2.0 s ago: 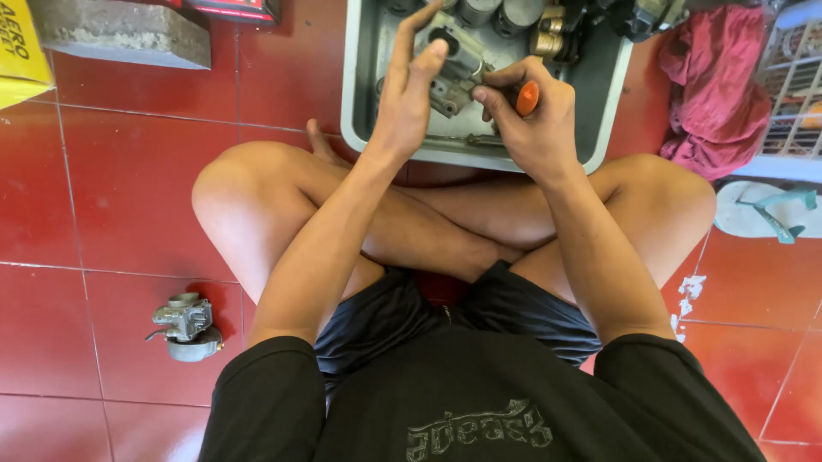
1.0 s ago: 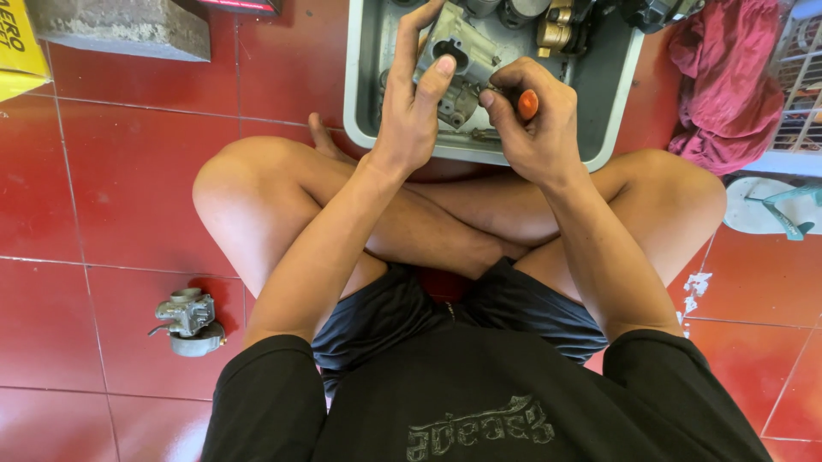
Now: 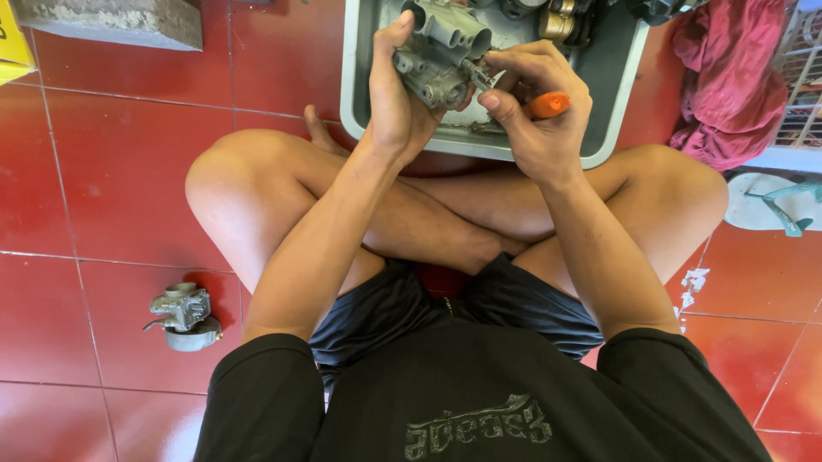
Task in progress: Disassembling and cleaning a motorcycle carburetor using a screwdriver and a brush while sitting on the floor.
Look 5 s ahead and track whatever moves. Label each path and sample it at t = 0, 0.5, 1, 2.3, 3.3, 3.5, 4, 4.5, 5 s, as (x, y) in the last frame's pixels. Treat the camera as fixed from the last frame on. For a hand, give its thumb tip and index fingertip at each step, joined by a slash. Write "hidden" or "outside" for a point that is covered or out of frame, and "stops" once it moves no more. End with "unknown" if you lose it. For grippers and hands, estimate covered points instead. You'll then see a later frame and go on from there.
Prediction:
grey carburetor body: (439, 51) (451, 56) (421, 39) (445, 26) (466, 31) (470, 29) (469, 25) (479, 37) (430, 24)
orange-handled brush: (542, 107) (535, 116) (542, 95) (569, 98) (549, 95) (546, 84) (567, 88) (548, 102) (536, 67)
small metal plunger with spring: (479, 77) (484, 81) hidden (524, 50) (513, 48) (497, 51) (517, 54) hidden hidden
left hand: (399, 18)/(459, 8) (413, 23)/(465, 27) (375, 11)/outside (457, 46)/outside (474, 56)/(456, 11) (482, 69)/(466, 24) (485, 61)/(447, 11) (486, 91)/(475, 34) (383, 12)/outside
right hand: (476, 97)/(490, 62) (472, 94)/(487, 75) (478, 80)/(504, 34) (521, 67)/(553, 33) (506, 59)/(526, 44) (492, 62)/(504, 48) (523, 67)/(544, 67) (492, 80)/(502, 66) (514, 82)/(525, 75)

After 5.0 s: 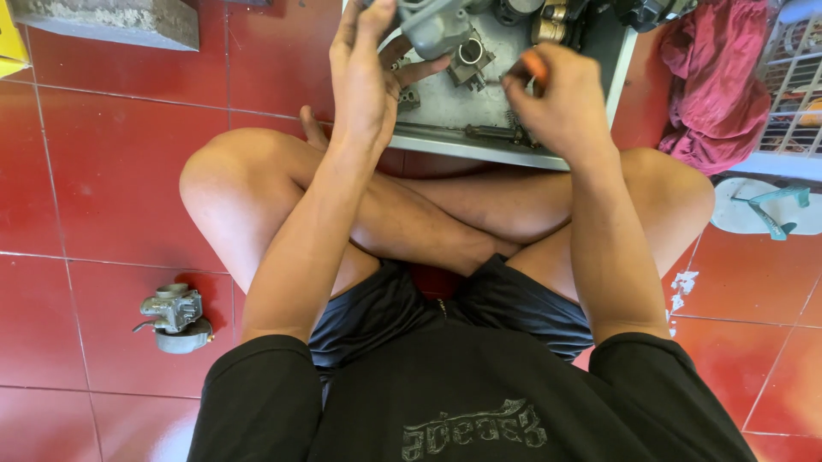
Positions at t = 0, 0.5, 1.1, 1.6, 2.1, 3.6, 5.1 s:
grey carburetor body: (430, 23) (440, 31) (477, 68) (484, 64) (519, 37) (490, 36) (490, 36)
grey carburetor body: (406, 98) (406, 98) (406, 98) (406, 98) hidden (412, 44) (406, 37)
orange-handled brush: (533, 69) (533, 68) (558, 59) (522, 79) (530, 39) (585, 59) (554, 90)
small metal plunger with spring: hidden hidden hidden hidden hidden (550, 8) (514, 67)
left hand: (383, 9)/outside (450, 58)/(430, 10) (473, 116)/(452, 9) (459, 53)/(437, 18) (425, 101)/(421, 66) outside outside
right hand: (511, 84)/(522, 77) (553, 66)/(547, 56) (548, 60)/(559, 59) (475, 114)/(512, 8) (515, 74)/(558, 3) (560, 22)/outside (519, 66)/(537, 63)

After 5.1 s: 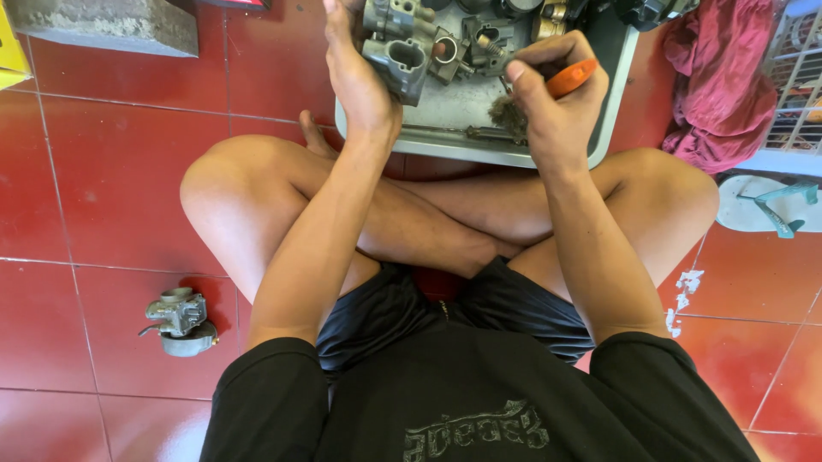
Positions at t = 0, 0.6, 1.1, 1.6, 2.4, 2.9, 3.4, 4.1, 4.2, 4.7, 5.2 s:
grey carburetor body: (398, 46) (436, 65) (439, 69) (440, 64) (438, 69) stops
orange-handled brush: (550, 92) (553, 101) (524, 109) (526, 92) (510, 103) (515, 83) (507, 93) (508, 95) (509, 92) (513, 84) (520, 98)
small metal plunger with spring: (509, 69) (488, 67) (468, 73) (473, 70) (468, 72) (470, 68) (474, 69) hidden hidden hidden (473, 67)
left hand: (328, 7)/outside (397, 28)/(440, 20) (419, 37)/(447, 32) (415, 28)/(442, 26) (411, 26)/(441, 35) (406, 20)/(441, 32) (408, 22)/(441, 30) (370, 23)/(442, 32) (367, 28)/(440, 32) (395, 34)/(434, 25) (395, 21)/(436, 31)
right hand: (513, 68)/(532, 65) (513, 82)/(519, 72) (482, 90)/(483, 78) (482, 87)/(478, 65) (483, 79)/(481, 67) (483, 74)/(488, 70) (475, 78)/(481, 59) (451, 71)/(484, 70) (451, 67)/(487, 71) (479, 57)/(499, 85) (474, 81)/(479, 60)

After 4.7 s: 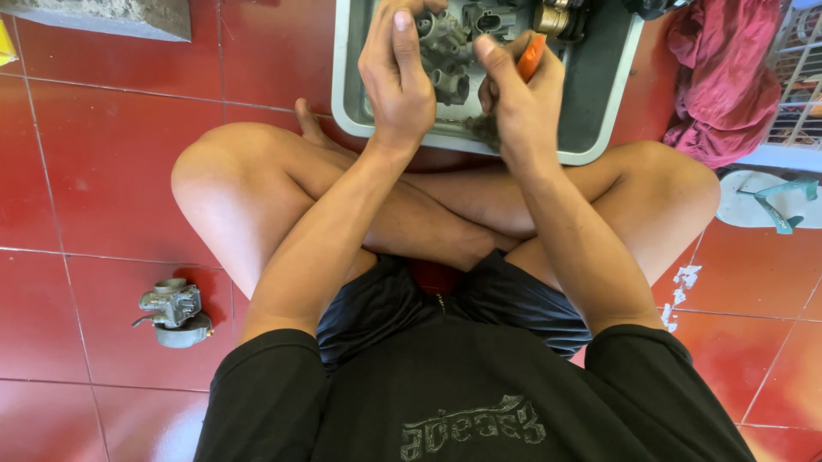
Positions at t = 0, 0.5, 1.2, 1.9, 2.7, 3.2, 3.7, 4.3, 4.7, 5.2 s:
grey carburetor body: (444, 56) (442, 57) (448, 56) (449, 62) (445, 64) (447, 58) (443, 52) (431, 45) (426, 49) (359, 32)
orange-handled brush: (519, 74) (528, 89) (514, 89) (507, 96) (526, 80) (514, 70) (518, 66) (453, 95) stops
thin red and metal tool: hidden hidden hidden hidden hidden hidden hidden (515, 87) (487, 124) (416, 99)
left hand: (403, 17)/(442, 9) (402, 4)/(443, 17) (419, 3)/(446, 19) (423, 7)/(450, 23) (408, 3)/(451, 22) outside/(411, 45) (403, 0)/(407, 47) (368, 2)/(383, 4) (368, 3)/(385, 46) outside
right hand: (486, 45)/(505, 75) (480, 70)/(486, 48) (484, 72)/(490, 55) (472, 77)/(483, 68) (504, 56)/(494, 55) (500, 51)/(507, 20) (491, 57)/(491, 44) (545, 99)/(555, 88) (548, 64)/(555, 64) (466, 116)/(452, 87)

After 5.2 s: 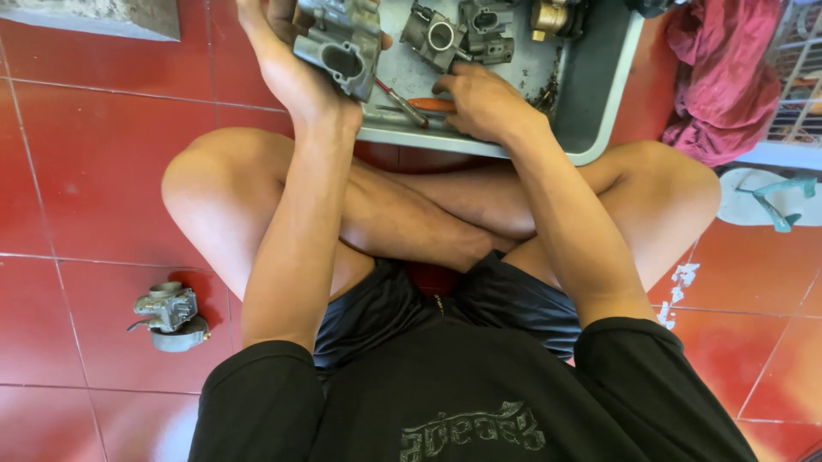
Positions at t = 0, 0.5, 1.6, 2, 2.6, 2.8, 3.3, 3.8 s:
grey carburetor body: (342, 41) (367, 38) (379, 31) (378, 31) (387, 31) (385, 29) (383, 26) (395, 31)
grey-handled screwdriver: (392, 117) (407, 122) (477, 41) (472, 42) (466, 44) (647, 29) (462, 33) (526, 18)
left hand: outside outside outside outside/(348, 28) (309, 5)/(346, 3) (309, 7)/outside (302, 3)/(351, 7) (328, 3)/(364, 26)
right hand: (456, 119)/(441, 90) (459, 128)/(465, 112) (757, 97)/(564, 52) (584, 10)/outside (480, 90)/(468, 85) (608, 67)/(589, 53) (487, 90)/(477, 93) (495, 70)/(504, 53)

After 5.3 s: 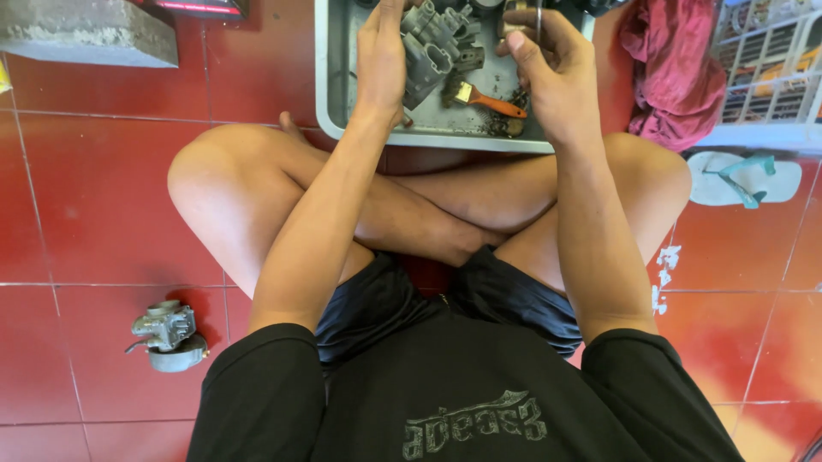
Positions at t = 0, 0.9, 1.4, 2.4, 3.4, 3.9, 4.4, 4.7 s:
grey carburetor body: (430, 49) (422, 15) outside (427, 18) (418, 16) stops
grey-handled screwdriver: (539, 18) outside (610, 18) (462, 32) (536, 34) (470, 46) (465, 30) (482, 28)
left hand: outside/(429, 11) (427, 9)/outside (446, 16)/outside (458, 35)/outside (452, 22)/(446, 1) stops
right hand: (512, 41)/(509, 17) (591, 3)/outside (589, 51)/(555, 44) (483, 101)/(469, 106) (526, 76)/(513, 80) (489, 97)/(473, 103) (476, 104)/(463, 120) (486, 98)/(472, 113)

